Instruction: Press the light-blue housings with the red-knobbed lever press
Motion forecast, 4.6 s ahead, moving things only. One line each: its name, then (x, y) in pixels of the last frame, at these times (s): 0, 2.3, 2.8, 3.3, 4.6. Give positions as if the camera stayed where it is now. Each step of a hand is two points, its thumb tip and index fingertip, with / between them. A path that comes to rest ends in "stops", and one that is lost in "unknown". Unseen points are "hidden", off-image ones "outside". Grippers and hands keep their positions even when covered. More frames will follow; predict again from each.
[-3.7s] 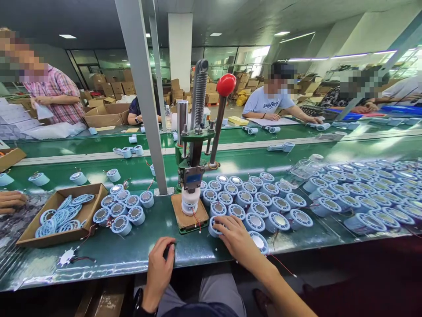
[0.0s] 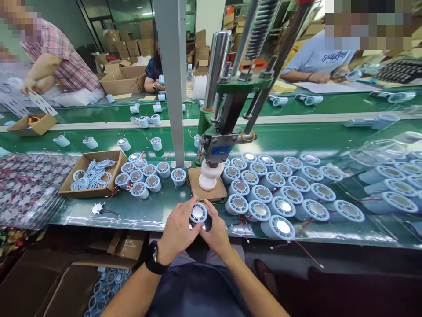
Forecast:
light-blue cylindrical housing: (198, 215) (211, 172) (180, 186) (181, 182) (181, 182)
light-blue cylindrical housing: hidden hidden hidden (279, 156) (192, 218)
left hand: (197, 222)/(198, 198) (216, 186)/(199, 164) (176, 198)/(167, 180) (104, 171)/(94, 175) (190, 223)/(194, 200)
right hand: (200, 222)/(202, 200) (300, 68)/(300, 40) unknown

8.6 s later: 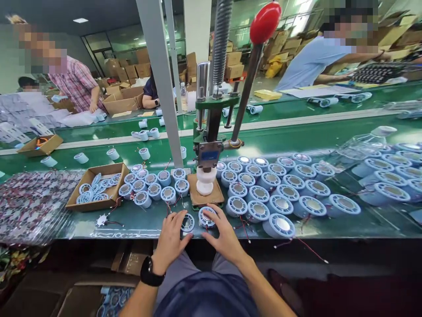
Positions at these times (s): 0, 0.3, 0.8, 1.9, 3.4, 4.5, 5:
red-knobbed press lever: (252, 70) (252, 70) (252, 70) (252, 70) (252, 70) (249, 75) (244, 82)
light-blue cylindrical housing: (207, 217) (199, 219) (201, 220) (199, 220) (198, 224) (192, 194) (205, 182)
light-blue slotted ring: (187, 223) (198, 216) (198, 216) (199, 217) (199, 220) (190, 192) hidden
left hand: (188, 232)/(187, 212) (189, 219)/(188, 202) (194, 209)/(195, 207) (200, 226)/(205, 205) (203, 227)/(198, 207) (196, 201)/(191, 186) (212, 187)/(206, 173)
right hand: (205, 229)/(202, 212) (200, 226)/(200, 207) (200, 225)/(200, 208) (202, 226)/(207, 201) (204, 228)/(201, 205) (249, 13)/(235, 12) outside/(230, 14)

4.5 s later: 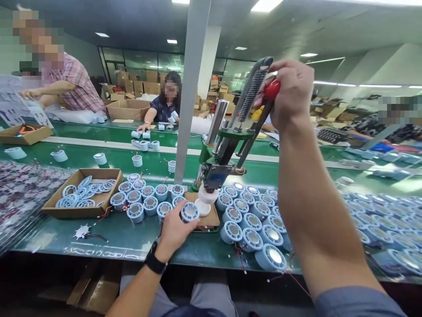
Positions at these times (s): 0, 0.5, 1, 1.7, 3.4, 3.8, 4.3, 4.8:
red-knobbed press lever: (262, 119) (257, 123) (253, 222) (264, 123) stops
light-blue cylindrical housing: (189, 213) (203, 203) (202, 202) (205, 202) (177, 223) stops
light-blue cylindrical housing: hidden hidden hidden hidden (246, 166) (248, 235) (211, 249) (202, 245)
light-blue slotted ring: hidden hidden hidden hidden (98, 177) (189, 248) stops
left hand: (196, 222)/(192, 205) (212, 209)/(206, 194) (210, 213)/(200, 188) (210, 210)/(207, 193) (94, 176)/(96, 173) (185, 245)/(191, 240) (186, 257)/(190, 236) (189, 253)/(178, 227)
right hand: (269, 79)/(261, 75) (270, 65)/(256, 75) (286, 279)/(264, 273) (210, 202)/(225, 184) (238, 152)/(243, 157) (253, 241)/(232, 236) (208, 256)/(205, 238) (201, 251)/(203, 233)

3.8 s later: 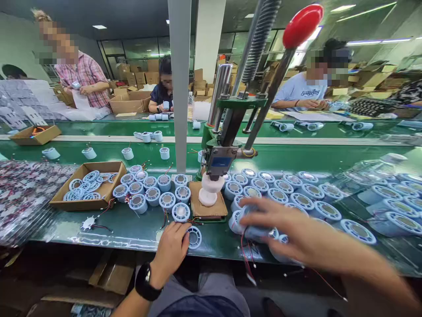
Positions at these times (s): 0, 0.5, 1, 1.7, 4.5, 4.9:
light-blue cylindrical housing: (257, 225) (216, 238) (206, 235) (202, 235) (159, 214) (159, 214)
light-blue slotted ring: (193, 238) (192, 237) (193, 238) (202, 233) hidden hidden
left hand: (188, 235)/(195, 229) (190, 246)/(194, 226) (193, 242)/(179, 216) (204, 237)/(196, 215) (102, 176)/(102, 177) (106, 172)/(102, 177)
right hand: (263, 232)/(238, 226) (212, 246)/(209, 227) (205, 241)/(207, 223) (206, 241)/(202, 220) unknown

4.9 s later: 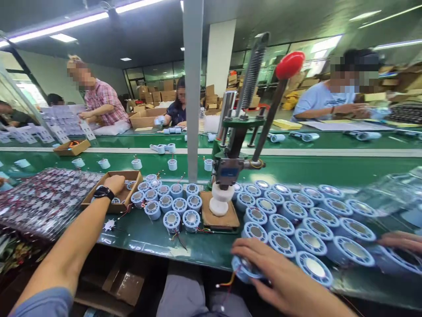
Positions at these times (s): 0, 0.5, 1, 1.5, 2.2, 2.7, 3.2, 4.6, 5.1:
light-blue cylindrical housing: (247, 267) (223, 250) (220, 248) (223, 248) (220, 246) (205, 217) (222, 203) (182, 237) (178, 230)
light-blue slotted ring: hidden (218, 246) (220, 246) (224, 246) (221, 244) (207, 215) hidden hidden hidden
left hand: (128, 178)/(125, 182) (207, 241)/(212, 236) (220, 257)/(220, 232) (225, 256)/(224, 230) (222, 255)/(218, 231) (214, 225)/(207, 206) (231, 207)/(226, 194) (176, 251)/(188, 236) (146, 203)/(151, 197)
right hand: (261, 273)/(231, 252) (220, 256)/(218, 232) (223, 259)/(216, 231) (223, 258)/(223, 225) (228, 264)/(216, 229) (333, 17)/(281, 64) (294, 37)/(266, 54) unknown

